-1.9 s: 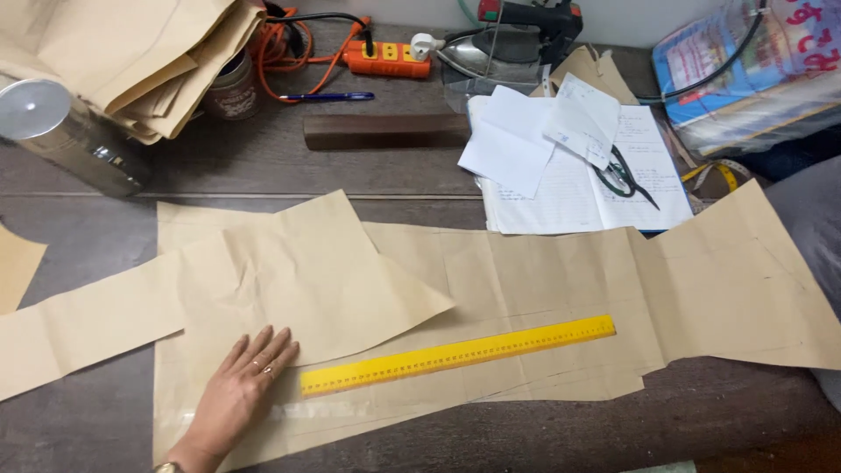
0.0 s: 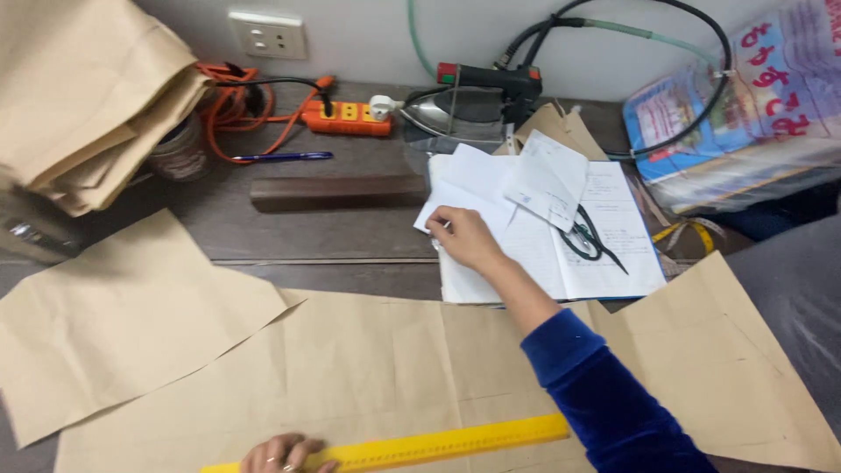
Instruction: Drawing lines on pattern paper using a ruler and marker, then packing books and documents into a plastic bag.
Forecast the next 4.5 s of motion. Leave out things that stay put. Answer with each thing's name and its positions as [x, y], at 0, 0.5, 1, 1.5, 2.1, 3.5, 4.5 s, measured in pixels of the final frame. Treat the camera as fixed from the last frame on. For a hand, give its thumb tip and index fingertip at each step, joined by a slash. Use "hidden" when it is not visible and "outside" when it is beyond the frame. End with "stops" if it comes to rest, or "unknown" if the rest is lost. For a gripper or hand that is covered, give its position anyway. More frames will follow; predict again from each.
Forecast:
yellow ruler: [394, 451] [394, 451] [394, 451] [394, 451] [384, 462] [264, 435] [516, 404]
black pen: hidden hidden hidden [653, 291] [530, 411] [543, 439] [615, 387]
large brown pattern paper with drawn lines: [440, 381] [440, 381] [440, 381] [440, 391] [422, 402] stops
right hand: [434, 225]/[432, 232] [573, 233]/[579, 219] [578, 228]/[583, 218] [620, 313]/[620, 303] [512, 405]/[510, 386] [518, 440]/[518, 408] [597, 406]/[589, 379]

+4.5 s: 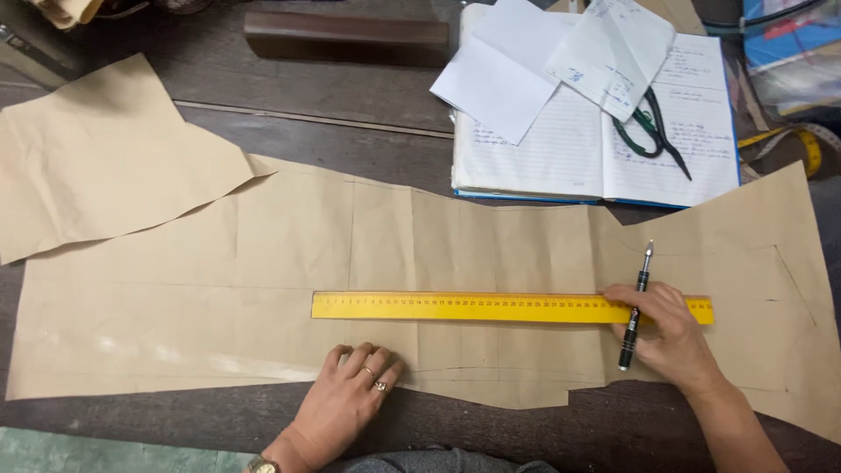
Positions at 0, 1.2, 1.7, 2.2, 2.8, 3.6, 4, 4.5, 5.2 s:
yellow ruler: [513, 307] [564, 306] [542, 312] [539, 308] [544, 301] [158, 270] [159, 281] [166, 283] [170, 286]
black pen: [636, 307] [553, 316] [541, 319] [560, 315] [577, 298] [464, 302] [421, 306] [421, 318] [427, 322]
left hand: [378, 388]/[398, 363] [406, 349]/[408, 315] [388, 356]/[397, 317] [392, 361]/[405, 315] [371, 348]/[375, 326] [221, 246]/[216, 232] [254, 287]/[235, 280] stops
right hand: [608, 325]/[605, 295] [521, 325]/[528, 302] [515, 323]/[518, 308] [531, 324]/[538, 302] [576, 327]/[554, 289] [447, 284]/[440, 259] [403, 292]/[401, 276] [398, 300]/[397, 290] [406, 302]/[402, 304]

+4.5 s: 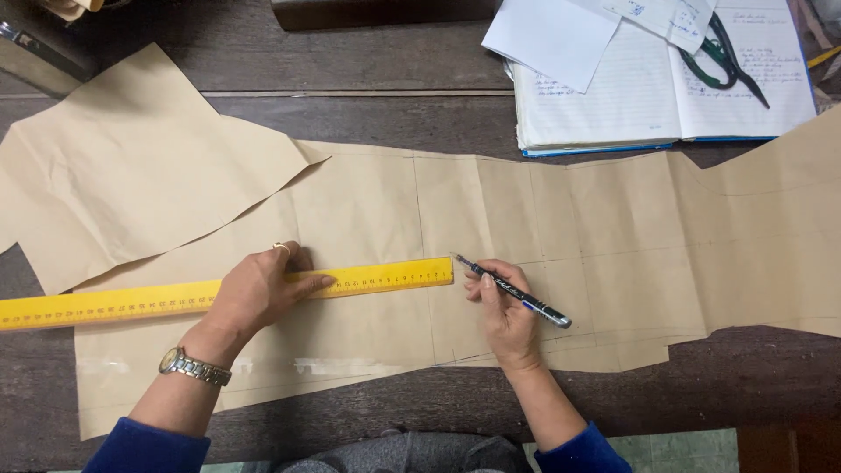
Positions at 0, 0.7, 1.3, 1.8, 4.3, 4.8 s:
yellow ruler: [223, 294] [230, 295] [232, 295] [232, 293] [430, 330] [427, 315]
black pen: [514, 292] [521, 295] [521, 295] [520, 296] [536, 336] [566, 324]
left hand: [329, 285]/[304, 279] [331, 284]/[302, 281] [331, 284]/[303, 280] [331, 284]/[303, 281] [83, 299]/[40, 283] [430, 339]/[455, 314]
right hand: [487, 276]/[480, 267] [494, 277]/[488, 280] [496, 280]/[490, 282] [493, 280]/[486, 283] [504, 347]/[504, 314] [532, 321]/[540, 299]

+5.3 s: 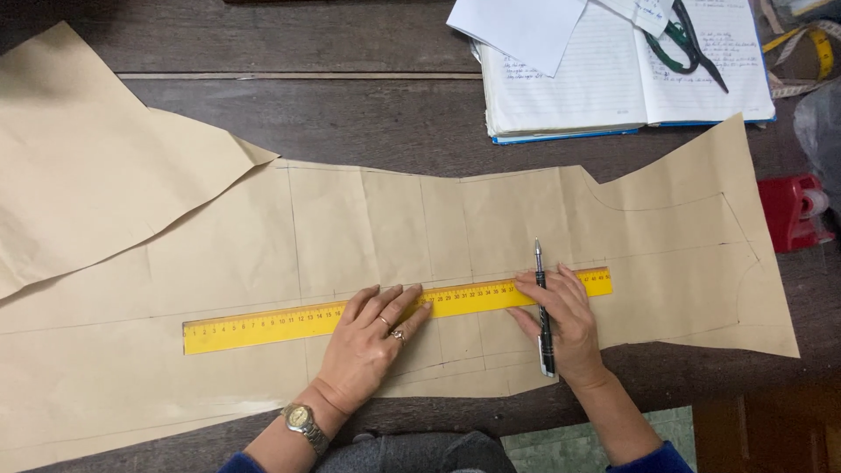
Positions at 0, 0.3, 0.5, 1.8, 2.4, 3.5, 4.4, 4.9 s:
black pen: [543, 310] [543, 309] [543, 308] [566, 298] [505, 283] [546, 277] [524, 293] [524, 292]
right hand: [510, 309]/[519, 285] [510, 307]/[519, 283] [509, 307]/[519, 285] [537, 286]/[533, 258] [471, 288]/[459, 284] [510, 278]/[498, 277] [491, 299]/[499, 277] [493, 298]/[500, 277]

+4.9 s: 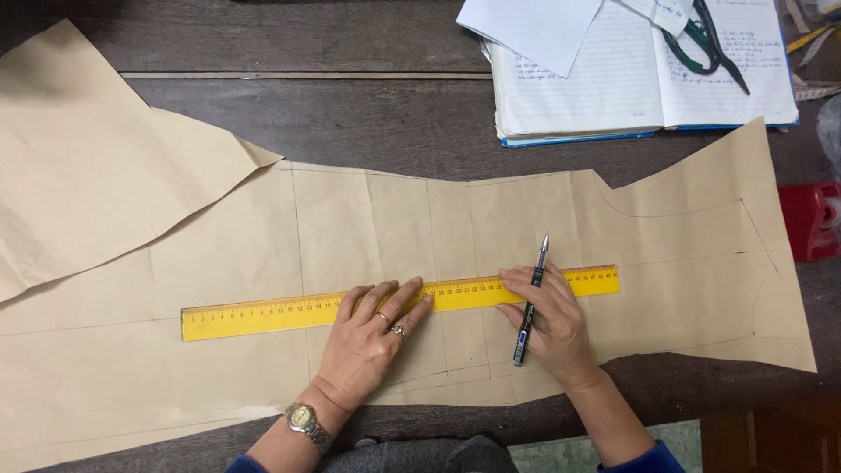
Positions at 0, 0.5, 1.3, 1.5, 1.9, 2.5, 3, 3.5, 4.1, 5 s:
yellow ruler: [402, 300] [402, 300] [402, 301] [402, 301] [402, 301] [403, 301] [404, 299] [401, 299] [415, 315] [421, 313]
black pen: [531, 301] [532, 301] [532, 300] [532, 301] [550, 300] [514, 280] [550, 274] [589, 289] [633, 305] [648, 297]
left hand: [406, 316]/[428, 295] [405, 317]/[429, 294] [405, 315]/[429, 294] [406, 316]/[429, 295] [407, 316]/[427, 297] [406, 318]/[429, 296] [406, 316]/[429, 296] [406, 318]/[429, 296] [444, 328]/[468, 306] [459, 325]/[479, 304]
right hand: [499, 305]/[506, 284] [499, 306]/[505, 284] [500, 306]/[506, 284] [500, 305]/[506, 284] [527, 291]/[523, 264] [479, 284]/[467, 277] [510, 276]/[499, 272] [553, 275]/[541, 257] [580, 308]/[612, 270] [595, 299]/[631, 266]

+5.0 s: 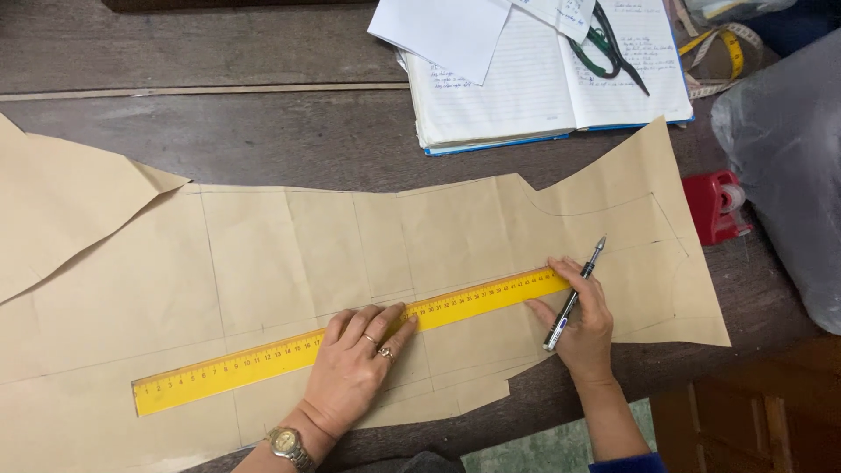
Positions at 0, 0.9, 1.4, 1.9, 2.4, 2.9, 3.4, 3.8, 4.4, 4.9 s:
yellow ruler: [355, 334] [355, 335] [359, 333] [355, 334] [366, 330] [366, 328] [359, 329] [360, 329] [363, 328] [360, 312]
black pen: [574, 294] [574, 295] [575, 295] [574, 295] [522, 290] [484, 284] [576, 255] [605, 248] [580, 291] [581, 289]
left hand: [395, 342]/[413, 319] [394, 340]/[415, 317] [394, 338]/[415, 317] [450, 371]/[451, 331] [458, 358]/[456, 330] [458, 357]/[455, 336] [455, 355]/[460, 334] [454, 354]/[457, 336] [388, 347]/[410, 316] [385, 325]/[406, 301]
right hand: [528, 300]/[556, 266] [529, 299]/[556, 265] [529, 300]/[556, 266] [528, 299]/[555, 265] [490, 288]/[469, 282] [453, 292]/[445, 289] [540, 264]/[531, 266] [570, 250]/[563, 257] [532, 300]/[553, 267] [533, 295]/[556, 269]

